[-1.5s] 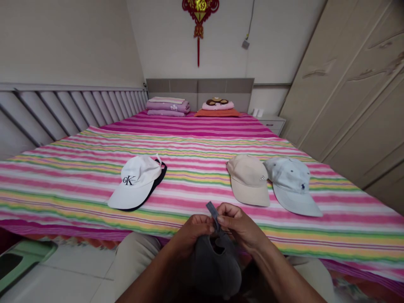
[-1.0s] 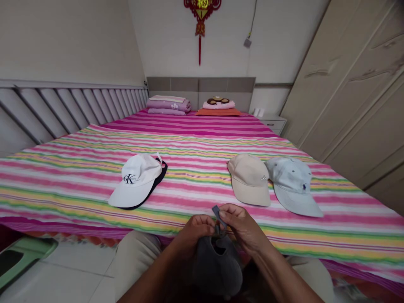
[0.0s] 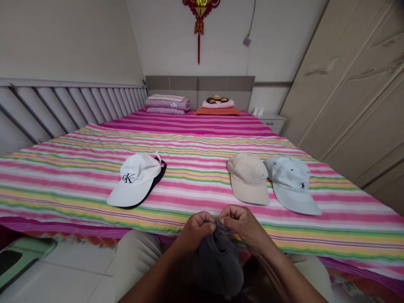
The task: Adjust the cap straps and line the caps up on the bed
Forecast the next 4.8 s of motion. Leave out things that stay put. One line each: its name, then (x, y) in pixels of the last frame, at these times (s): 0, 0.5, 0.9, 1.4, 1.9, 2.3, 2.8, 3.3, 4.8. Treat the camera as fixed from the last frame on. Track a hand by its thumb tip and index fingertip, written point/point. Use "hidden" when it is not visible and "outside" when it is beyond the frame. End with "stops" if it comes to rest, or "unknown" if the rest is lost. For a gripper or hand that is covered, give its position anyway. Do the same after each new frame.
left hand: (216, 225)/(212, 226) (215, 224)/(211, 224) (217, 226)/(213, 227) (215, 225)/(213, 224) (217, 228)/(215, 227) (213, 222)/(212, 225) (214, 233)/(214, 227) (213, 231)/(207, 228) (212, 228)/(214, 228)
right hand: (220, 219)/(222, 220) (218, 219)/(219, 222) (217, 217)/(219, 215) (217, 223)/(211, 224) (222, 227)/(216, 221) (219, 221)/(221, 235) (220, 218)/(224, 230) (220, 216)/(226, 231) (221, 222)/(221, 219)

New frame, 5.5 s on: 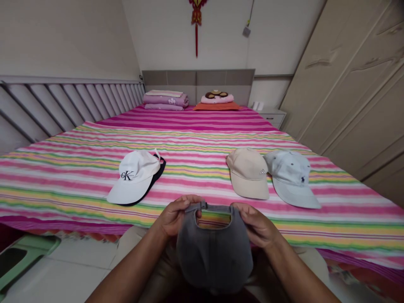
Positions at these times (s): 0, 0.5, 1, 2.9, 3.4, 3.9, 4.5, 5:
gray Always baseball cap: (215, 251) (210, 239) (207, 218) (207, 206) (207, 207) (208, 196) (215, 177) (215, 177)
right hand: (241, 214)/(233, 217) (252, 189)/(242, 200) (238, 187)/(230, 186) (228, 183)/(228, 184) unknown

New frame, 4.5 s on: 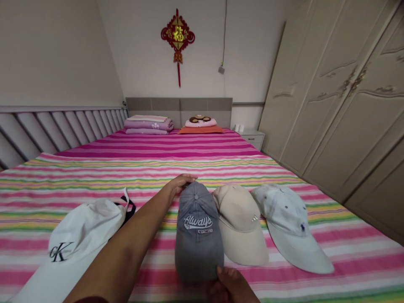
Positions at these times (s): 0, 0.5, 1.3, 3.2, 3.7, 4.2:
gray Always baseball cap: (198, 230) (196, 229) (198, 236) (141, 278) stops
left hand: (197, 181)/(198, 178) (196, 188)/(195, 189) (200, 194)/(198, 195) unknown
right hand: (214, 263)/(211, 282) (218, 276)/(227, 297) (218, 278)/(226, 296) unknown

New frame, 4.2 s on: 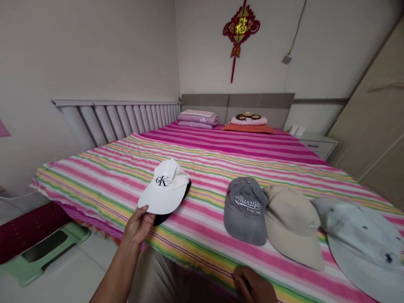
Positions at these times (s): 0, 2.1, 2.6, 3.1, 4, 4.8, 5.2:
white CK baseball cap: (165, 186) (245, 267) (245, 263) (231, 268) (231, 288) (233, 300) (232, 300)
left hand: (150, 207)/(148, 196) (195, 231)/(222, 229) (196, 226)/(225, 227) (193, 238)/(203, 229) (214, 234)/(215, 230) (233, 242)/(233, 240) (232, 242)/(235, 241)

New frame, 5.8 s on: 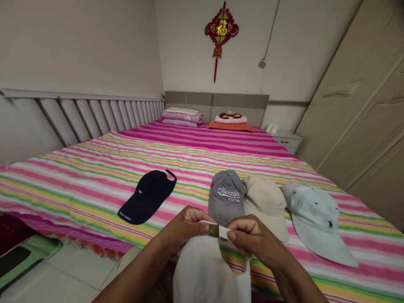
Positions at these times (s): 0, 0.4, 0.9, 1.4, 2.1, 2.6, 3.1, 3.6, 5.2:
white CK baseball cap: (207, 269) (208, 271) (208, 272) (208, 272) (207, 272) (208, 273) (209, 276) (211, 277) (206, 284)
left hand: (213, 227)/(216, 227) (215, 229)/(217, 229) (215, 229)/(219, 229) (217, 231)/(217, 230) (214, 228)/(211, 224) (214, 228)/(211, 224) (216, 237)/(215, 224) (216, 242)/(218, 230) (207, 235)/(214, 232)
right hand: (226, 233)/(228, 244) (227, 235)/(227, 244) (226, 235)/(227, 244) (225, 234)/(227, 243) (221, 228)/(224, 236) (219, 230)/(221, 240) (219, 227)/(225, 234) (223, 234)/(227, 228) (217, 241)/(223, 237)

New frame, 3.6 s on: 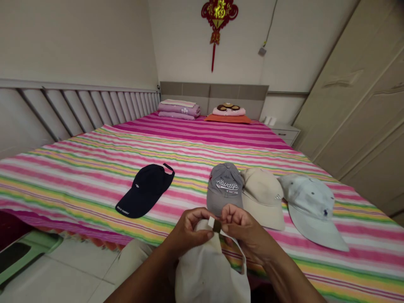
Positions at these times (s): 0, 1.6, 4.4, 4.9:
white CK baseball cap: (210, 268) (205, 275) (214, 227) (215, 227)
left hand: (215, 234)/(216, 222) (206, 228)/(213, 224) (188, 220)/(194, 222) (178, 240)/(184, 227)
right hand: (222, 226)/(226, 220) (215, 233)/(222, 229) unknown

